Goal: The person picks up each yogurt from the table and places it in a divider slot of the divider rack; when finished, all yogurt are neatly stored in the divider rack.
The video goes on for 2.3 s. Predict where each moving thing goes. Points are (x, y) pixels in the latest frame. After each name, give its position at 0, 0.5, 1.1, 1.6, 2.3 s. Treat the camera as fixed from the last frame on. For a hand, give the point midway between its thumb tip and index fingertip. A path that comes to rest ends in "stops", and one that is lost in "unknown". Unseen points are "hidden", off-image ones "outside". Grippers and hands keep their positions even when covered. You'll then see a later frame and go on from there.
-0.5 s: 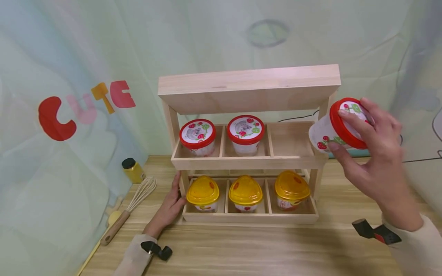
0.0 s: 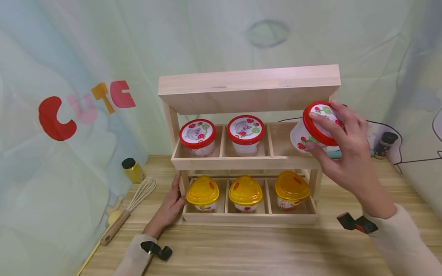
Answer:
white yogurt cup with red lid: (318, 127) (302, 131) (295, 133) stops
right hand: (301, 134) (285, 137) (277, 137) (277, 138) (279, 140)

